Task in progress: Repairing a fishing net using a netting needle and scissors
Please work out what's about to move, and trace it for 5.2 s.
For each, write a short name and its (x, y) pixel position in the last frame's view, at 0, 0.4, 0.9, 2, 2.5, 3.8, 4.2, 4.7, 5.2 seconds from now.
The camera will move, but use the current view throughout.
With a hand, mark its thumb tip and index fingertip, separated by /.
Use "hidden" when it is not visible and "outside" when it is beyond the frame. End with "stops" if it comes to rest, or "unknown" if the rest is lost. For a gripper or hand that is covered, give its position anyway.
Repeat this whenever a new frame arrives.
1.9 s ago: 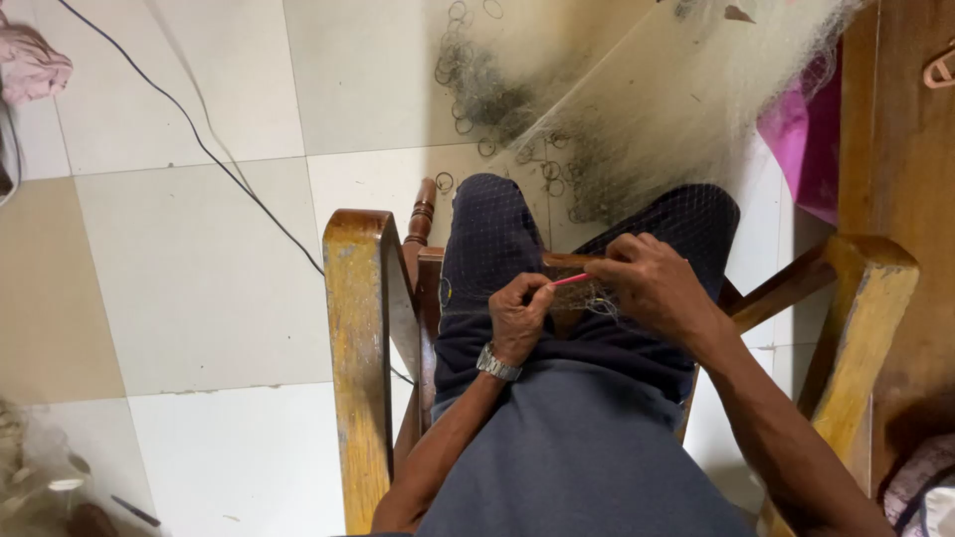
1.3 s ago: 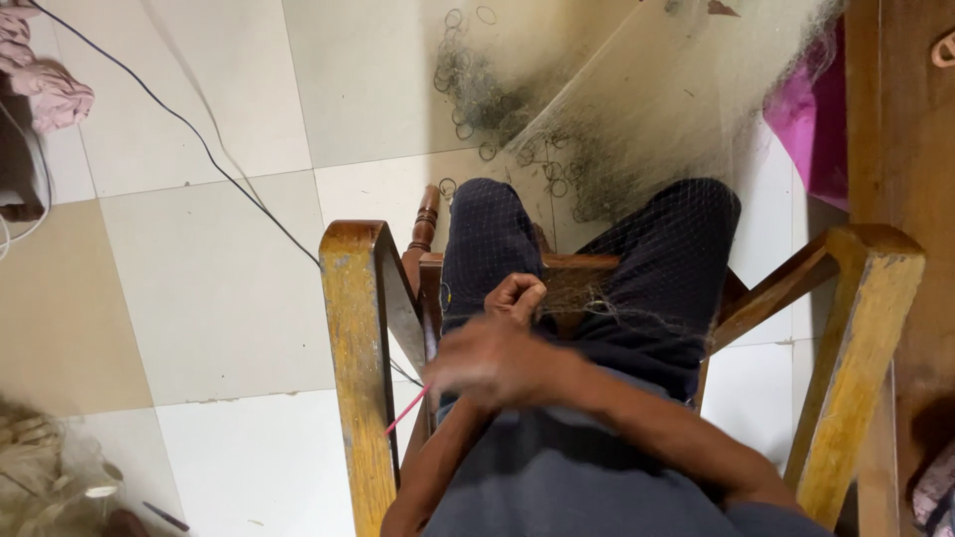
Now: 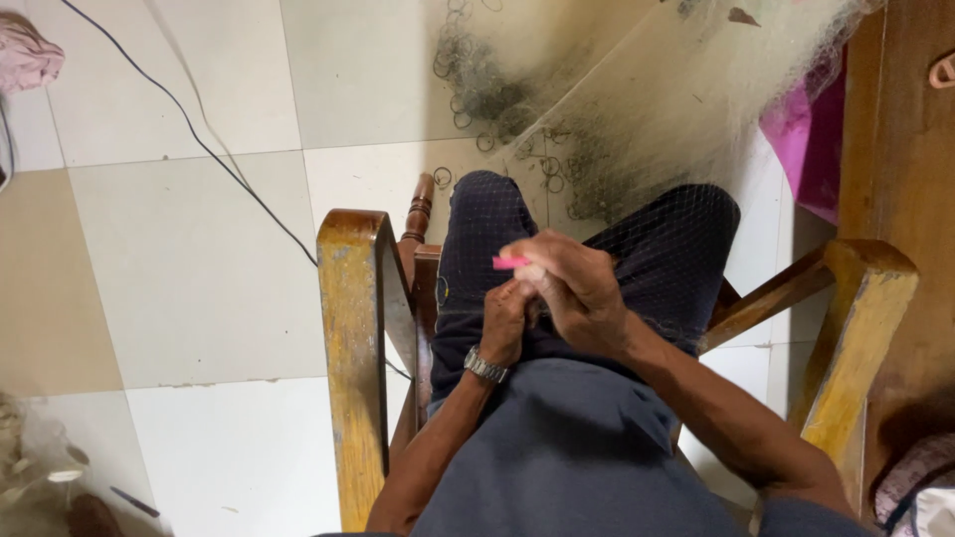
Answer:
pink netting needle: (512, 263) (356, 452) (354, 475) (378, 385) (568, 277) (571, 290) (539, 277) (512, 268) (356, 419)
left hand: (534, 287)/(537, 302) (527, 315)/(547, 308) (540, 295)/(544, 316) (532, 290)/(537, 295) (524, 278)/(541, 288) (528, 268)/(546, 292) (531, 267)/(546, 289) (529, 278)/(536, 291) (528, 279)/(545, 301)
right hand: (522, 271)/(496, 250) (396, 443)/(358, 439) (396, 458)/(358, 465) (382, 397)/(377, 395) (596, 281)/(585, 279) (602, 301)/(587, 292) (569, 294)/(555, 275) (527, 273)/(528, 267) (381, 402)/(380, 407)

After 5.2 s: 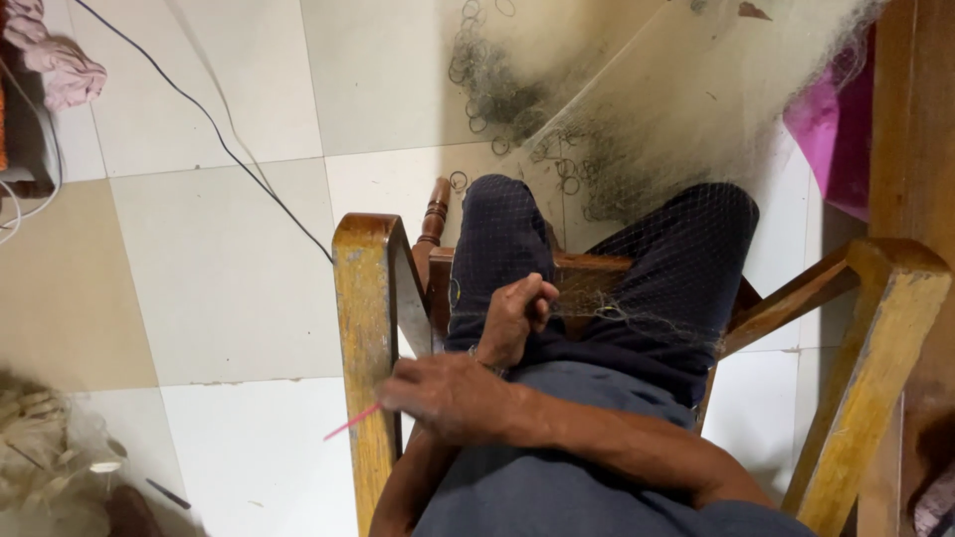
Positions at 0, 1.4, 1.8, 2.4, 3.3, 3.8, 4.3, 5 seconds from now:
pink netting needle: (366, 413) (468, 423) (464, 404) (474, 412) (581, 283) (555, 279) (497, 314) (425, 443)
translucent fishing net: (671, 127) (684, 133) (694, 135) (694, 137) (674, 133) (671, 133) (666, 132) (671, 139)
left hand: (537, 276)/(554, 298) (532, 303)/(533, 284) (533, 294)/(544, 261) (545, 293)/(558, 242) (529, 293)/(538, 268) (522, 294)/(520, 289) (511, 299)/(509, 303) (545, 296)/(545, 288)
right hand: (390, 396)/(388, 402) (492, 408)/(483, 407) (485, 392)/(475, 393) (496, 397)/(488, 398) (607, 292)/(598, 290) (580, 288)/(571, 276) (507, 294)/(509, 303) (442, 417)/(437, 417)

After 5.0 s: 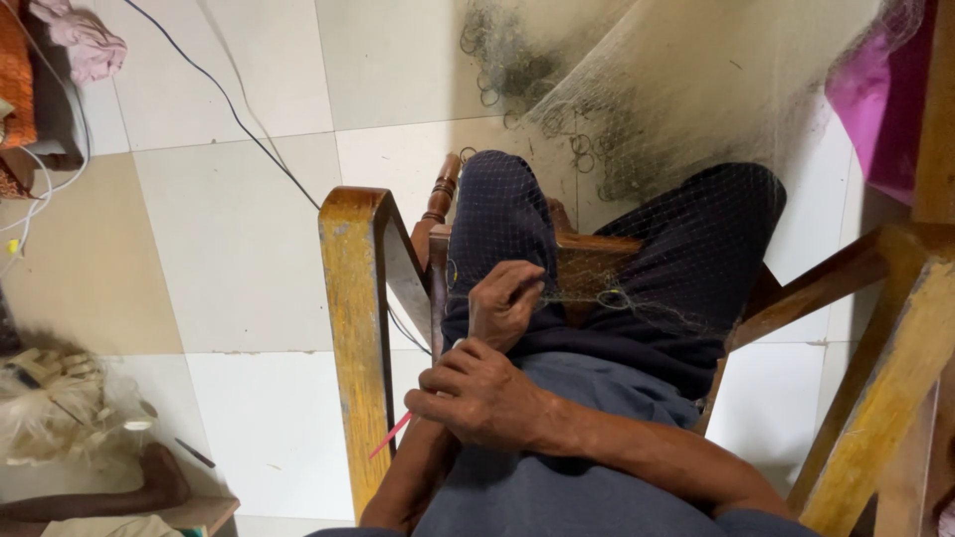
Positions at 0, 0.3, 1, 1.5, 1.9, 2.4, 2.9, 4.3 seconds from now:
pink netting needle: (398, 427) (399, 427) (394, 424) (419, 362) (606, 266) (426, 310) (584, 266) (554, 250)
translucent fishing net: (683, 113) (686, 112) (685, 112) (687, 109) (679, 104) (681, 108) (667, 98) (672, 100)
left hand: (541, 281)/(541, 273) (548, 277)/(544, 272) (547, 274)/(547, 275) (546, 276)/(546, 277) (554, 277)/(552, 277) (550, 279)/(550, 279) (544, 282)/(545, 276) (558, 279)/(560, 279)
right hand: (417, 401)/(413, 400) (416, 400)/(412, 403) (412, 399)/(409, 401) (469, 355)/(431, 338) (599, 249)/(594, 249) (430, 320)/(414, 328) (609, 278)/(600, 267) (557, 263)/(554, 268)

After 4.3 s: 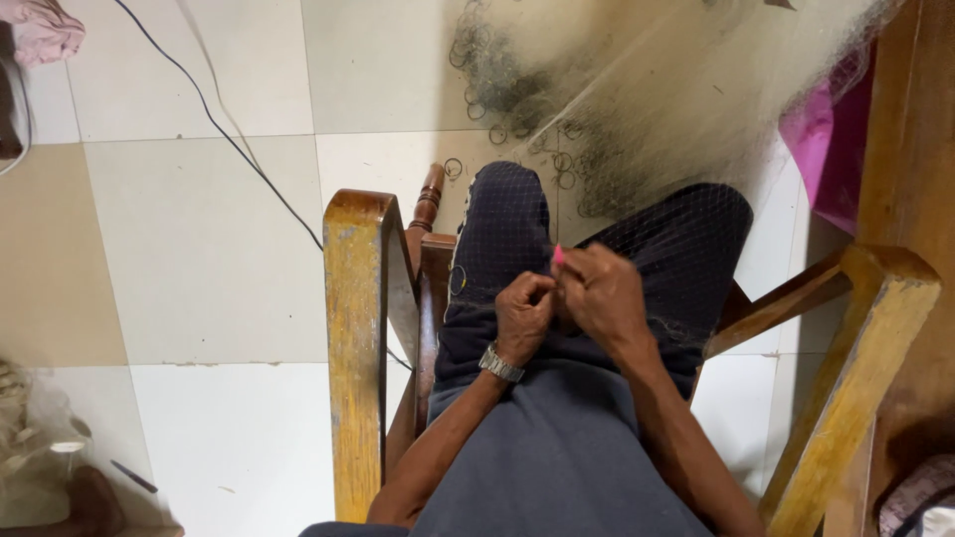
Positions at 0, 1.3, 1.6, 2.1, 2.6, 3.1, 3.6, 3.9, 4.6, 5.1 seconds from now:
pink netting needle: (558, 258) (410, 503) (414, 474) (583, 304) (568, 294) (575, 297) (527, 282) (495, 349) (815, 276) (694, 200)
translucent fishing net: (668, 122) (679, 131) (679, 130) (687, 132) (694, 134) (689, 133) (692, 134) (692, 132) (705, 140) (711, 132)
left hand: (555, 288)/(557, 288) (524, 315)/(541, 325) (539, 320)/(545, 318) (536, 289)/(542, 296) (528, 278)/(534, 284) (524, 274)/(530, 282) (527, 281)/(532, 281) (528, 279)/(533, 283) (542, 297)/(539, 304) (541, 289)/(543, 281)
right hand: (561, 271)/(558, 276) (419, 483)/(399, 477) (419, 461)/(422, 454) (602, 314)/(600, 308) (588, 302)/(588, 295) (590, 305)/(594, 300) (540, 291)/(541, 281) (513, 332)/(501, 330) (813, 265)/(830, 277) (681, 204)/(693, 199)

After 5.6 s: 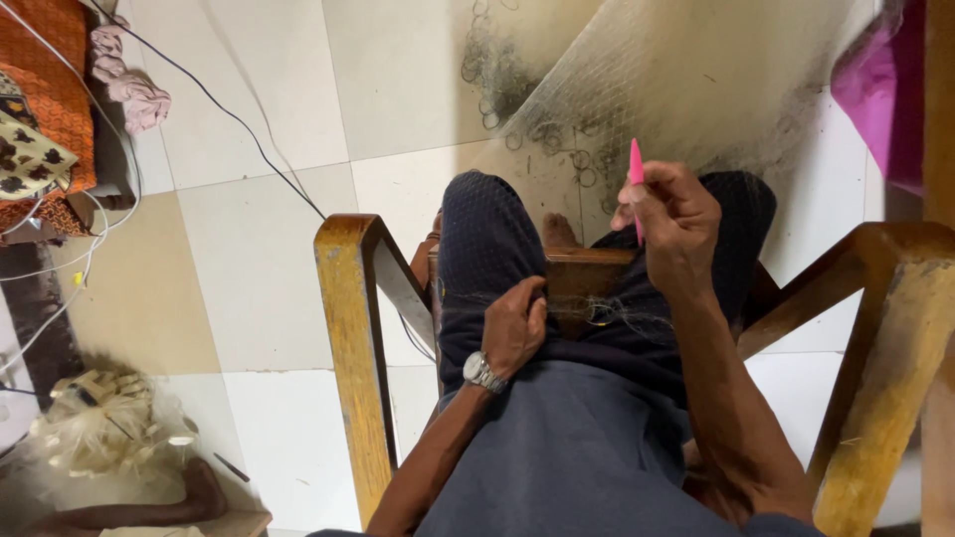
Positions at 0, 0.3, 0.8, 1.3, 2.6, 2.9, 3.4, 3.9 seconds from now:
pink netting needle: (637, 182) (632, 197) (624, 208) (580, 273) (530, 286) (511, 309) (383, 404) (378, 431)
translucent fishing net: (680, 119) (673, 122) (668, 122) (655, 122) (642, 127) (631, 130) (630, 142) (627, 151)
left hand: (540, 300)/(545, 281) (545, 297)/(548, 291) (537, 294)/(543, 295) (528, 288)/(531, 292) (524, 285)/(526, 274) (530, 310)/(533, 303) (517, 337)/(513, 330) (526, 333)/(513, 334)
right hand: (629, 191)/(631, 183) (626, 207)/(628, 199) (617, 219)/(621, 211) (582, 276)/(575, 267) (546, 290)/(545, 285) (524, 317)/(519, 310) (375, 409)/(388, 401) (384, 427)/(375, 429)

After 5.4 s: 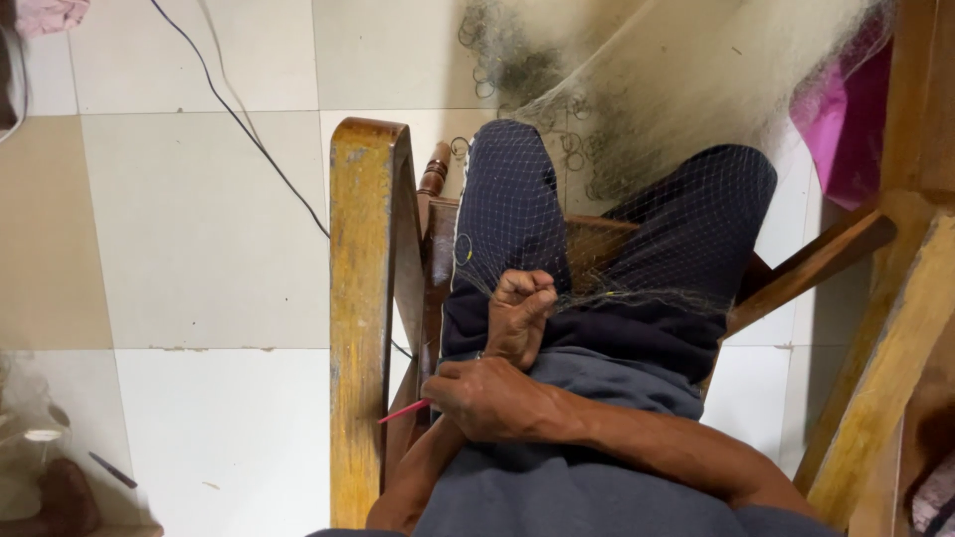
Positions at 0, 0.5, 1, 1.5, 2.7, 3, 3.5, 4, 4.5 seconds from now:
pink netting needle: (413, 407) (406, 400) (400, 400) (384, 384) (551, 261) (516, 241) (502, 232) (569, 258) (558, 274)
translucent fishing net: (680, 98) (669, 93) (667, 85) (649, 83) (646, 77) (646, 77) (639, 78) (643, 80) (647, 80)
left hand: (549, 297)/(529, 295) (545, 287)/(528, 290) (539, 279)/(523, 282) (535, 275)/(519, 280) (552, 277)/(533, 272) (554, 276)/(538, 273) (558, 277)/(539, 274) stops
right hand: (446, 400)/(449, 403) (425, 388)/(430, 396) (416, 401)/(410, 397) (393, 386)/(391, 381) (578, 272)/(566, 255) (530, 251)/(530, 239) (527, 229)/(515, 228) (594, 243)/(585, 248) (577, 249)/(580, 264)

